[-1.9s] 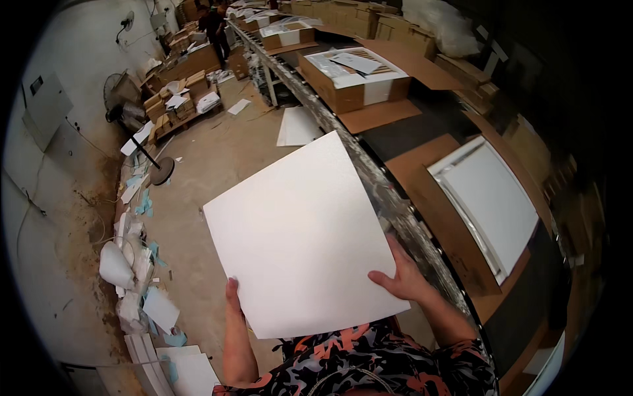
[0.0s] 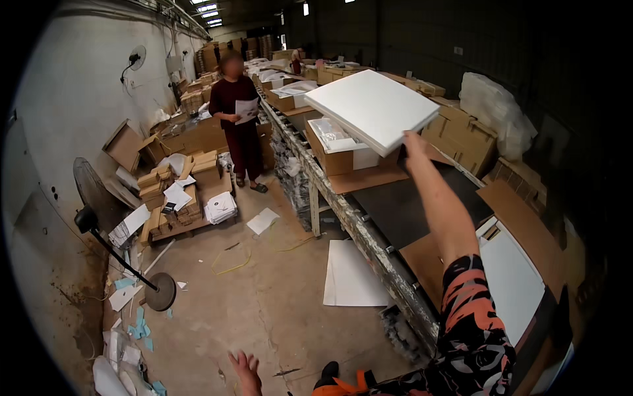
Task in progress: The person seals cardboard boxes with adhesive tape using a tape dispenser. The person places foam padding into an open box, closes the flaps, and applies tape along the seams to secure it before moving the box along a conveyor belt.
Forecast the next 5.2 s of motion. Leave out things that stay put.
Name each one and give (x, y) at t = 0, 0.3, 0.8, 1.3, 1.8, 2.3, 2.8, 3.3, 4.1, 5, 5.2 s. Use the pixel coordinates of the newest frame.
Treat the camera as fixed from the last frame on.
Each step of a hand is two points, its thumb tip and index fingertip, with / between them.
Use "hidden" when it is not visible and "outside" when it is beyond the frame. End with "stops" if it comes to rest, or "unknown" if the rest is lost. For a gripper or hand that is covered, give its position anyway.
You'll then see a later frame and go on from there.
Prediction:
stack of white foam sheets: (372, 107) (338, 138) stops
left hand: (233, 351)/(224, 351) (262, 382)/(265, 386) (367, 368)/(361, 358) unknown
right hand: (393, 136)/(398, 140) (330, 285)/(338, 276) outside unknown

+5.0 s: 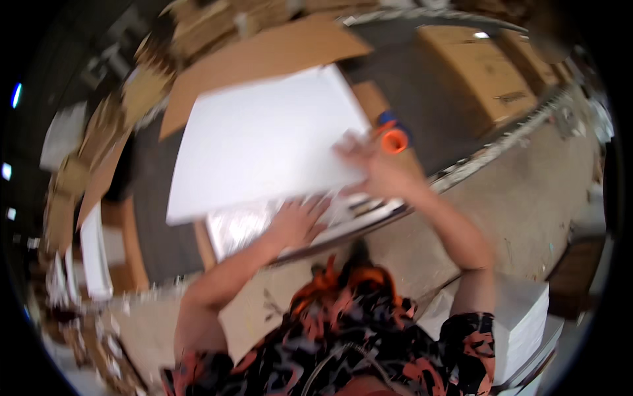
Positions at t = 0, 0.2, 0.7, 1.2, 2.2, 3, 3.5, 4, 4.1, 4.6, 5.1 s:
brown sweeek cardboard box: (287, 163) (287, 163) (287, 163) (287, 163) (287, 163) (311, 168) (325, 150) (334, 153) (337, 153) (333, 148) (357, 133)
white foam sheet: (265, 144) (261, 154) (269, 155) (285, 161) (316, 147) (316, 147) (316, 147) hidden hidden hidden hidden
left hand: (324, 224)/(327, 197) (315, 220)/(313, 193) (266, 235)/(257, 221) (282, 277)/(254, 237) (313, 255)/(287, 224) (328, 243)/(327, 226) (338, 240)/(334, 214) (347, 240)/(337, 216) (358, 269)/(366, 242) (351, 224)/(344, 182) (357, 175)/(345, 142)
right hand: (342, 198)/(336, 148) (332, 202)/(318, 155) (345, 208)/(331, 165) (360, 217)/(348, 176) (356, 214)/(350, 173) (376, 40)/(382, 41) (416, 100)/(426, 82) (400, 208)/(405, 193) (402, 204)/(405, 189) (399, 222)/(407, 211) (394, 167)/(403, 152)

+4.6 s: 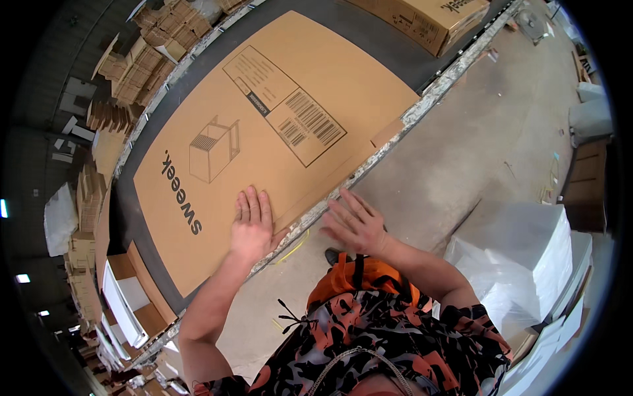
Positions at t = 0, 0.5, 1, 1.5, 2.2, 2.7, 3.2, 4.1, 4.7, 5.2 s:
brown sweeek cardboard box: (262, 148) (280, 123) (283, 137) (294, 112) (288, 119) (274, 132) (271, 134) (269, 133) (266, 130) (268, 128)
orange and blue tape dispenser: hidden hidden hidden hidden hidden (450, 88) (394, 164) (289, 137) (332, 207) (223, 195)
left hand: (285, 230)/(260, 193) (263, 185)/(247, 152) (210, 63)/(199, 68) (310, 208)/(303, 147) (315, 202)/(307, 148) (326, 187)/(323, 138) (327, 180)/(329, 137) (284, 227)/(271, 191) (281, 231)/(259, 201) (266, 240)/(244, 225)
right hand: (327, 221)/(330, 208) (303, 162)/(313, 139) (324, 163)/(327, 150) (322, 164)/(324, 157) (348, 72)/(353, 75) (459, 97)/(456, 63) (403, 175)/(399, 157) (276, 133)/(270, 114) (337, 224)/(337, 209) (215, 209)/(215, 189)

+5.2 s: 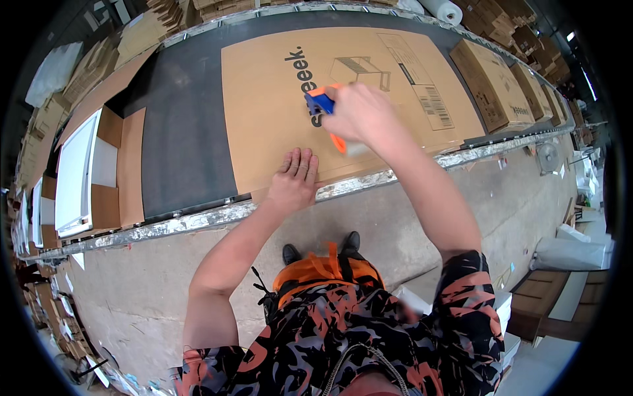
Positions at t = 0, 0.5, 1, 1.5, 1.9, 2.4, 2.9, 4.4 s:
orange and blue tape dispenser: (331, 117) (348, 187) (350, 207) (387, 172) (383, 166) (408, 168) (432, 169) (290, 102)
left hand: (319, 183)/(312, 158) (325, 183)/(316, 157) (344, 188)/(346, 184) (304, 182)/(300, 181) (296, 172)/(251, 175) (328, 167)/(315, 145) (446, 150)/(440, 120) (345, 198)/(346, 203)
right hand: (337, 118)/(336, 106) (340, 212)/(345, 202) (399, 217)/(385, 203) (441, 181)/(416, 172) (428, 172)/(404, 159) (466, 166)/(455, 157) (471, 164)/(466, 157) (426, 79)/(436, 77)

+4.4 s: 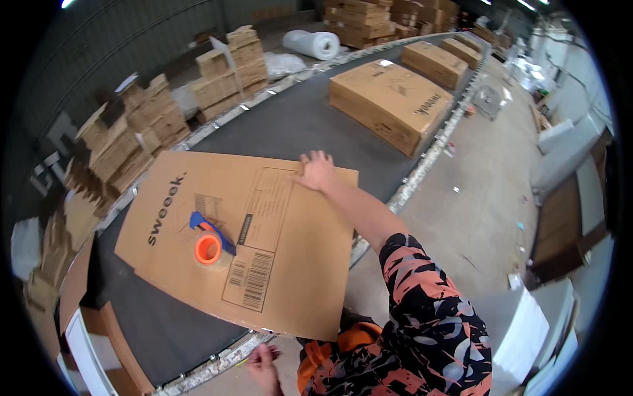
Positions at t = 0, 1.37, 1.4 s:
brown sweeek cardboard box: (242, 238) (251, 257) (249, 257)
left hand: (263, 347)/(269, 347) (288, 363)/(263, 358) (298, 356)/(275, 342)
right hand: (289, 180)/(305, 162) (330, 297)/(317, 283) (326, 295)/(316, 283)

